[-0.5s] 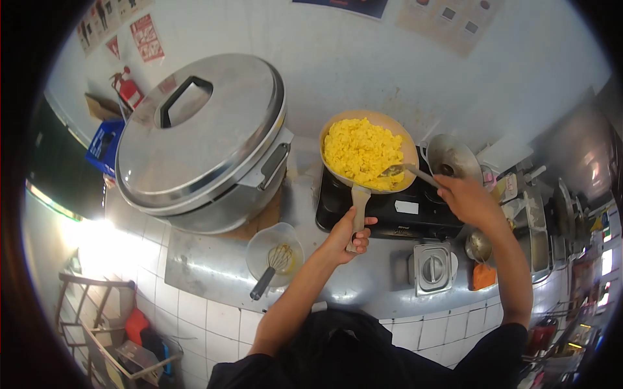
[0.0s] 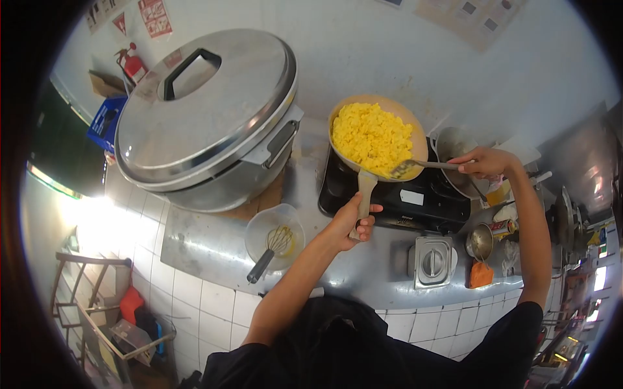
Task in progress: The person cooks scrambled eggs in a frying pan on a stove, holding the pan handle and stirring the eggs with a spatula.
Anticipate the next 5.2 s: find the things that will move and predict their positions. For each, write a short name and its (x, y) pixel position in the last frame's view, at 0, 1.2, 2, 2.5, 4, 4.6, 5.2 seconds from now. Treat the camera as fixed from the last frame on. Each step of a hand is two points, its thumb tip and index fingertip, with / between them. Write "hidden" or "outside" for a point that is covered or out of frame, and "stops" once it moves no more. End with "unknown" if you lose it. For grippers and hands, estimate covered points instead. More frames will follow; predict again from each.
gray slotted spatula: (426, 164) (398, 152) (411, 134) (389, 146) (396, 153) (388, 132) (393, 146)
right hand: (463, 169)/(454, 165) (424, 173)/(419, 157) (436, 134)/(436, 133) (423, 174)/(416, 155) (435, 193)/(425, 168) (405, 155)/(403, 140) (417, 176)/(416, 161)

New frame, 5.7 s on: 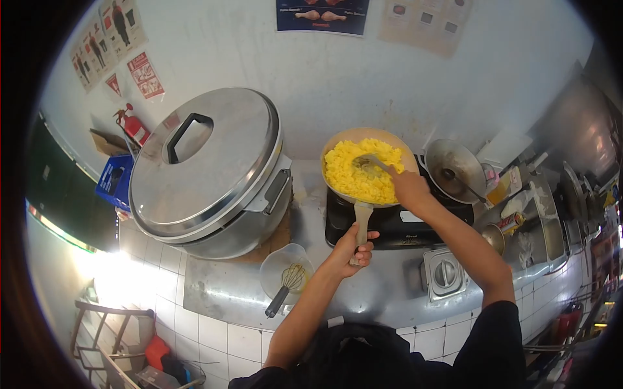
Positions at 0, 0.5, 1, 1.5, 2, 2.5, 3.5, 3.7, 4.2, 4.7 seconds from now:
gray slotted spatula: (378, 163) (400, 159) (399, 174) (383, 171) (381, 163) (369, 187) (401, 143) (367, 147) (397, 180) (413, 151)
right hand: (397, 183)/(394, 168) (412, 175)/(414, 174) (422, 193)/(421, 181) (415, 191)/(408, 178) (401, 183)/(400, 176) (395, 205)/(395, 202) (413, 161)/(415, 158) (388, 158)/(384, 152) (423, 195)/(415, 181) (432, 170)/(431, 165)

